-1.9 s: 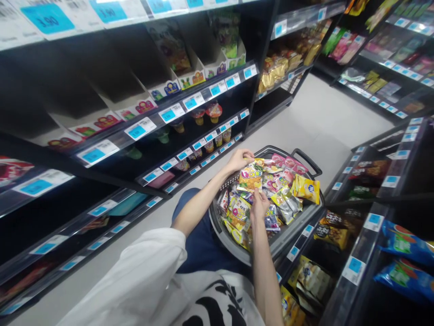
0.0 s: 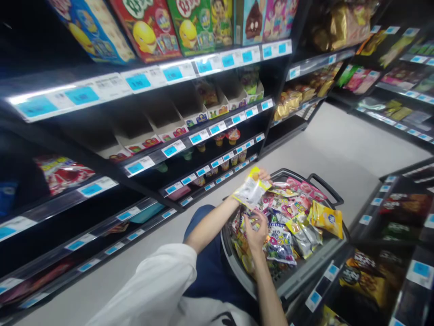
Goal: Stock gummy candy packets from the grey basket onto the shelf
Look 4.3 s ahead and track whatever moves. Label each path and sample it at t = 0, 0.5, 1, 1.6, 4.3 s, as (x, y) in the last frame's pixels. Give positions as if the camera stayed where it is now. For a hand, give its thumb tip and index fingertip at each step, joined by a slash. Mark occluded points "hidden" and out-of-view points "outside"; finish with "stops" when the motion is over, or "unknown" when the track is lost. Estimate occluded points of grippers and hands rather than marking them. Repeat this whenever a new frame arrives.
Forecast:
yellow gummy candy packet: (252, 189) (262, 205) (257, 205) (251, 204) (243, 221)
left hand: (267, 166)/(263, 177) (271, 183)/(268, 189) (270, 180)/(261, 186) (253, 196)/(251, 201) (245, 243)/(238, 238)
right hand: (247, 215)/(254, 211) (258, 211)/(250, 219) unknown

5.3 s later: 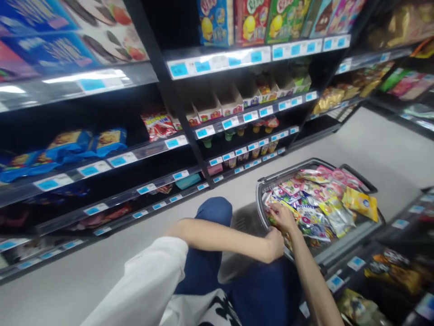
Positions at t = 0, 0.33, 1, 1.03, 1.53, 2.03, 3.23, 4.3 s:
yellow gummy candy packet: (275, 217) (272, 217) (274, 224) (274, 224) (260, 236) (269, 253) (320, 288) (308, 298)
grey shopping basket: (317, 213) (311, 214) (297, 214) (295, 214) (279, 213) (290, 224) (293, 246) (293, 246)
left hand: (276, 247)/(276, 245) (276, 254)/(278, 248) (263, 271)/(273, 265) (261, 271)/(271, 267) (240, 284)/(252, 290) (245, 287)/(245, 283) (290, 273)/(289, 265) (284, 266)/(287, 276)
right hand: (270, 209)/(267, 206) (270, 212)/(268, 210) (288, 221)/(286, 219) (287, 223)/(285, 221) (264, 242)/(267, 239) (273, 268)/(276, 262) (345, 324)/outside outside/(331, 296)

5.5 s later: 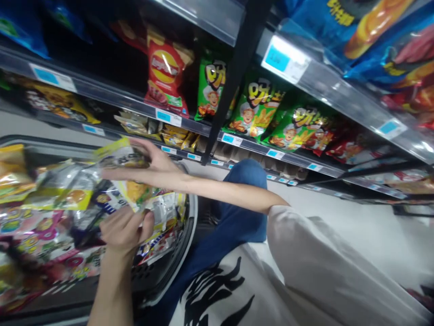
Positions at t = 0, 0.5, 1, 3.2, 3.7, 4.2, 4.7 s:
yellow gummy candy packet: hidden (290, 172) (299, 199) hidden hidden hidden hidden
purple blueberry gummy packet: (131, 194) (131, 194) (131, 194) (131, 194) (131, 194) (131, 194) (116, 204)
left hand: (148, 211)/(145, 224) (179, 212)/(171, 218) (183, 212)/(181, 213) unknown

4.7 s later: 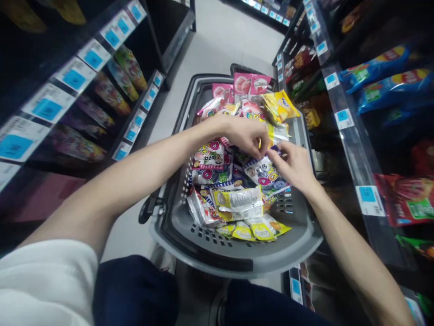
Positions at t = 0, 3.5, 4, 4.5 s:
purple blueberry gummy packet: (266, 172) (332, 83) (275, 159) (309, 146)
left hand: (259, 158)/(263, 159) (305, 109)/(326, 87) unknown
right hand: (267, 151)/(277, 160) (298, 146)/(281, 142) (242, 105)/(277, 110) (281, 166)/(287, 151)

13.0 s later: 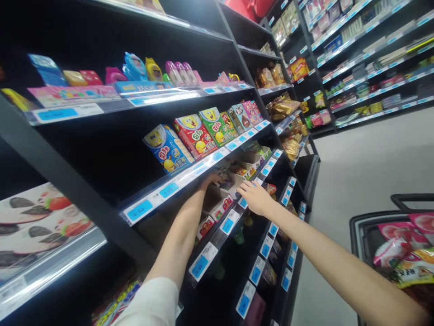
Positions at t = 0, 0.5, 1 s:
right hand: (249, 199)/(239, 193) (250, 204)/(238, 193) outside/(427, 234)

